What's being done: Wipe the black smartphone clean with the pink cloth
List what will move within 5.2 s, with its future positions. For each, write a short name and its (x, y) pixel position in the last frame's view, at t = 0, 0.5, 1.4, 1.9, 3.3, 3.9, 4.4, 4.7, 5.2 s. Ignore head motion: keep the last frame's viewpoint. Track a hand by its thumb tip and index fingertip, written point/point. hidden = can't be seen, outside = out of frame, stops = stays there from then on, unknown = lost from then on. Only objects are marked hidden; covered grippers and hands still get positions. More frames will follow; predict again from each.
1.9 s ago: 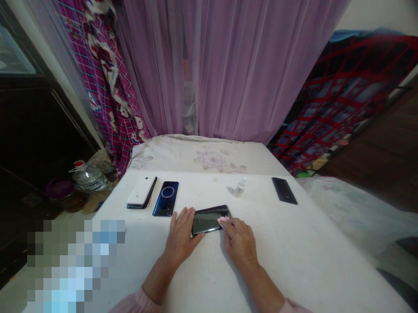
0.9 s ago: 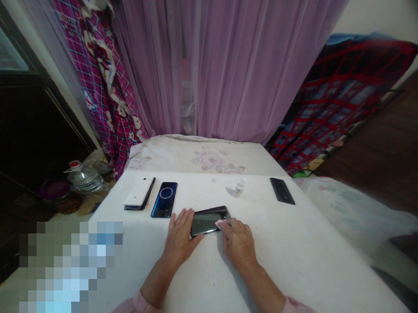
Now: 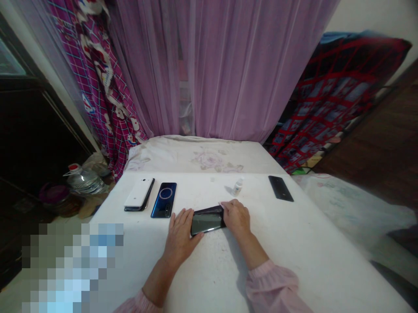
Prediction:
small pink cloth: (223, 204) (204, 206) (233, 219) (231, 217) (216, 222) (210, 223) (228, 218) (225, 210) (225, 211)
right hand: (225, 207)/(220, 204) (206, 211)/(202, 211) (235, 222)/(231, 220) (235, 221)/(229, 215) (218, 228)/(212, 221) (211, 228)/(206, 222) (233, 225)/(226, 218) (227, 214)/(222, 209) (228, 215)/(223, 211)

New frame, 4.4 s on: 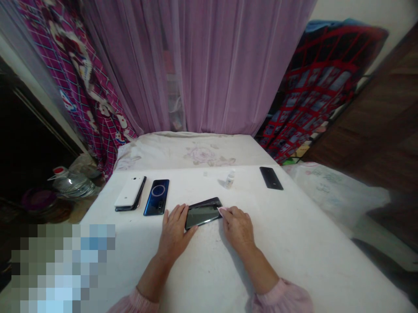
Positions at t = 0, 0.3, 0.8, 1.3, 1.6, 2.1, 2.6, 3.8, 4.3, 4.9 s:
small pink cloth: (221, 210) (218, 203) (218, 204) (212, 204) (216, 211) (218, 204) (204, 201) (204, 213) (203, 202) (207, 214)
right hand: (226, 216)/(219, 210) (220, 207)/(215, 202) (221, 207)/(216, 204) (214, 208)/(209, 206) (217, 216)/(211, 211) (220, 208)/(215, 205) (205, 205)/(202, 205) (205, 219)/(200, 214) (204, 206)/(201, 204) (208, 219)/(203, 214)

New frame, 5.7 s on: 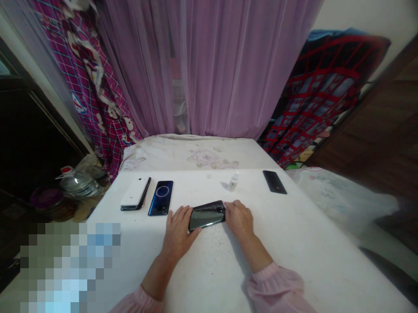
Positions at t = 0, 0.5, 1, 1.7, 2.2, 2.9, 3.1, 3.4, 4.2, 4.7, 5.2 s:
small pink cloth: (226, 204) (224, 211) (218, 203) (218, 214) (218, 204) (219, 216) (217, 210) (218, 206) (216, 208) (224, 209) (216, 209)
right hand: (228, 208)/(224, 205) (228, 216)/(222, 210) (220, 207)/(216, 204) (220, 220)/(214, 215) (220, 208)/(216, 205) (222, 222)/(216, 217) (219, 215)/(214, 212) (220, 210)/(216, 207) (217, 211)/(213, 208) (227, 213)/(223, 209) (217, 213)/(213, 210)

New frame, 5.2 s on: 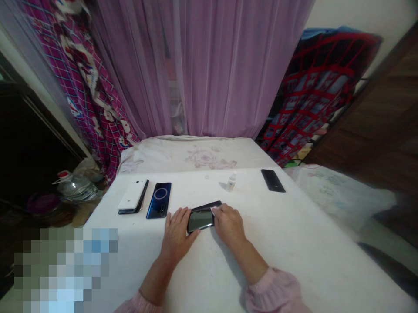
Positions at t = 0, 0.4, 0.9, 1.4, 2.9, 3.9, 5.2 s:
small pink cloth: (214, 210) (220, 201) (213, 202) (200, 205) (200, 203) (203, 202) (214, 200)
right hand: (216, 213)/(212, 211) (222, 204)/(218, 201) (215, 205)/(212, 206) (200, 209)/(198, 210) (200, 208)/(199, 210) (203, 208)/(202, 209) (216, 204)/(214, 207)

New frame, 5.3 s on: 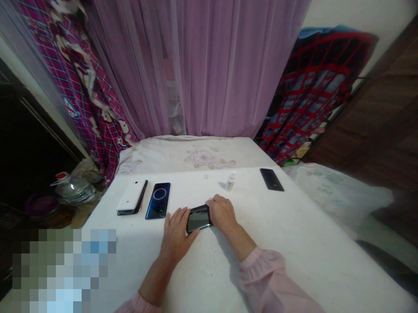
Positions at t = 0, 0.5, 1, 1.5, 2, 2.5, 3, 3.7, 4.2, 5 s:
glossy black smartphone: (205, 217) (201, 219) (205, 216) (201, 219) (205, 217) (206, 218) (209, 226) stops
small pink cloth: (208, 202) (199, 203) (219, 199) (201, 204) (211, 200) (220, 202) (224, 218) (226, 221) (225, 210) (229, 220)
left hand: (193, 228)/(191, 210) (193, 228)/(191, 210) (194, 228)/(190, 210) (194, 228)/(191, 210) (193, 228)/(190, 210) (193, 228)/(190, 209) (195, 225)/(193, 210) (194, 225)/(193, 209) (197, 235)/(193, 213) (206, 237)/(196, 215)
right hand: (210, 206)/(208, 207) (200, 209)/(199, 209) (221, 201)/(217, 202) (201, 210)/(200, 210) (214, 204)/(211, 205) (222, 205)/(217, 204) (228, 225)/(222, 219) (230, 229)/(224, 221) (231, 214)/(225, 209) (236, 229)/(226, 220)

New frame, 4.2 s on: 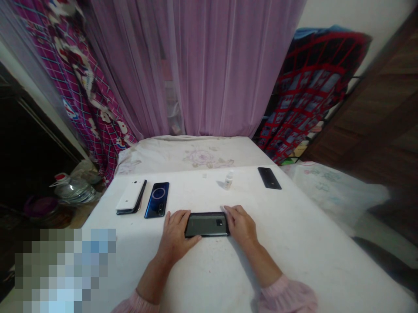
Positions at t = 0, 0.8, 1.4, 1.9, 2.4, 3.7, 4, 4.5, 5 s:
small pink cloth: (223, 209) (227, 218) (223, 218) (209, 234) (202, 221) (225, 221) stops
left hand: (196, 233)/(192, 211) (205, 235)/(195, 213) (198, 242)/(194, 216) (201, 246)/(192, 218) (198, 246)/(190, 222) (208, 242)/(216, 231) stops
right hand: (229, 212)/(223, 208) (234, 227)/(224, 218) (228, 226)/(219, 219) (215, 241)/(205, 235) (206, 226)/(198, 221) (230, 226)/(222, 220) (231, 230)/(223, 222) (229, 222)/(222, 215) (231, 227)/(223, 220)

